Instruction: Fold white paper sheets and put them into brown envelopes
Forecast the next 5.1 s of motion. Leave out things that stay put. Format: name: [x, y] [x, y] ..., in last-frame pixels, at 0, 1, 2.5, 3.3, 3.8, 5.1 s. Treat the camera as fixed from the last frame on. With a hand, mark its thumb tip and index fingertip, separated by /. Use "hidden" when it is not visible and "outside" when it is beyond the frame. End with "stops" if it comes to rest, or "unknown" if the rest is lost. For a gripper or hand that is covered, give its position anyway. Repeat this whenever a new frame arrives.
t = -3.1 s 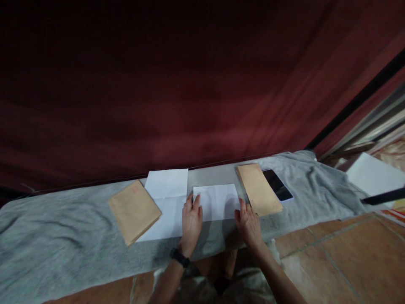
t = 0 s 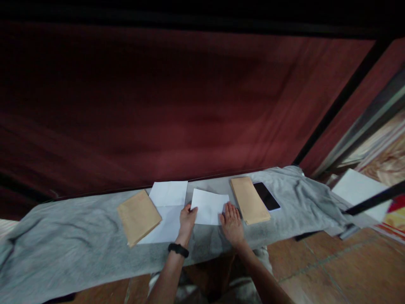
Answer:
white paper sheet: [209, 208] [212, 217] [214, 209] stops
left hand: [198, 205]/[197, 208] [209, 241]/[215, 232] [200, 215]/[200, 214] [200, 214]/[199, 211] [201, 213]/[200, 210] [201, 215]/[199, 205]
right hand: [222, 216]/[226, 205] [209, 218]/[204, 210] [225, 215]/[226, 213] [224, 214]/[227, 214] [226, 214]/[227, 214] [225, 214]/[229, 206]

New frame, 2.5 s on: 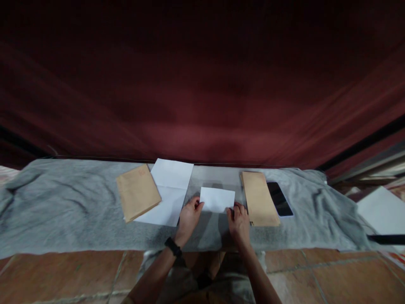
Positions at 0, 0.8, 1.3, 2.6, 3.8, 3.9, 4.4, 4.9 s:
left hand: [202, 203]/[202, 202] [201, 202]/[200, 198] [203, 202]/[202, 198] [202, 203]/[202, 193] [215, 210]/[214, 195] [214, 209]/[210, 194] [217, 206]/[217, 193] [210, 203]/[212, 191]
right hand: [229, 210]/[230, 207] [228, 209]/[231, 209] [230, 209]/[231, 209] [229, 209]/[234, 200] [219, 208]/[222, 195] [219, 209]/[223, 195] [220, 208]/[224, 195] [212, 202]/[215, 191]

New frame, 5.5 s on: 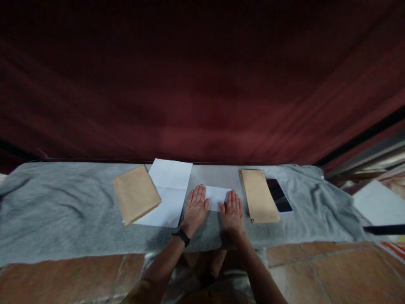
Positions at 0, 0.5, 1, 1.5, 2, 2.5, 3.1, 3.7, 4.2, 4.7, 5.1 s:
white paper sheet: [216, 199] [217, 199] [217, 198] [215, 197] [216, 198] [218, 201] [215, 212] [212, 211] stops
left hand: [207, 201]/[205, 188] [213, 208]/[212, 194] [205, 211]/[203, 197] [211, 203]/[208, 190] [204, 209]/[208, 200] [206, 206]/[209, 206] [207, 207]/[210, 196] [216, 220]/[219, 205] [205, 215]/[203, 200] [206, 216]/[201, 200] [207, 217]/[205, 201]
right hand: [221, 205]/[230, 193] [223, 206]/[232, 195] [224, 205]/[231, 194] [218, 202]/[223, 191] [225, 203]/[230, 192] [235, 208]/[232, 198] [226, 217]/[225, 213] [216, 218]/[217, 205] [219, 218]/[226, 204] [217, 216]/[221, 202] [210, 217]/[214, 203]

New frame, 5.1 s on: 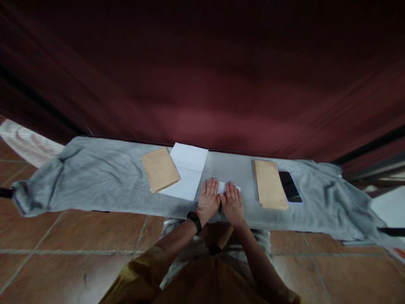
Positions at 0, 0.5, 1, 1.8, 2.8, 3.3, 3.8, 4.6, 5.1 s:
brown envelope: [160, 169] [160, 169] [160, 169] [160, 169] [159, 168] [158, 170] [181, 185] [206, 194] [208, 196]
left hand: [219, 196]/[218, 183] [219, 196]/[217, 183] [227, 198]/[227, 185] [217, 195]/[215, 183] [164, 179]/[150, 177] [156, 181]/[148, 181] [190, 203]/[183, 206] [217, 212]/[214, 215] [217, 216]/[225, 190]
right hand: [222, 197]/[226, 186] [231, 198]/[237, 187] [232, 198]/[237, 188] [226, 195]/[229, 185] [226, 200]/[231, 188] [226, 199]/[231, 187] [226, 198]/[229, 188] [224, 201]/[220, 200] [229, 204]/[224, 200]

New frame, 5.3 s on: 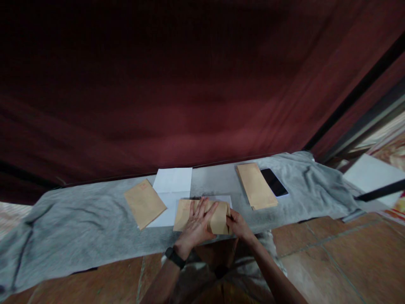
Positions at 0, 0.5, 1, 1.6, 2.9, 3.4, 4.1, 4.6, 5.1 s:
white paper sheet: [223, 200] [223, 200] [223, 200] [223, 200] [217, 209] [218, 211] [221, 208] [222, 205] [220, 210]
brown envelope: [201, 216] [203, 216] [206, 217] [206, 218] [166, 210] [166, 211] [175, 220] stops
left hand: [214, 235]/[216, 204] [216, 231]/[217, 201] [212, 236]/[215, 205] [211, 236]/[214, 206] [180, 220]/[175, 193] [181, 221]/[178, 193] [186, 229]/[184, 201] [185, 233]/[184, 203] [187, 233]/[186, 204]
right hand: [224, 217]/[220, 215] [231, 209]/[226, 212] [224, 220]/[221, 220] unknown

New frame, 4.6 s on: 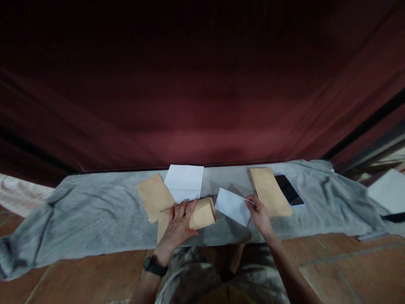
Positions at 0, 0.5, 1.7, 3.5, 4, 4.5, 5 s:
brown envelope: [187, 219] [188, 220] [202, 218] [225, 198] [222, 198] stops
left hand: [194, 231]/[195, 201] [196, 232]/[197, 202] [206, 234]/[208, 202] [233, 221]/[226, 212] [214, 217]/[210, 203] [231, 198]/[230, 185] [231, 194]/[230, 182]
right hand: [246, 202]/[245, 203] [243, 202]/[240, 203] [233, 205]/[233, 204] [240, 212]/[236, 213] [240, 216]/[236, 208] [232, 222]/[226, 210] [232, 222]/[226, 211]

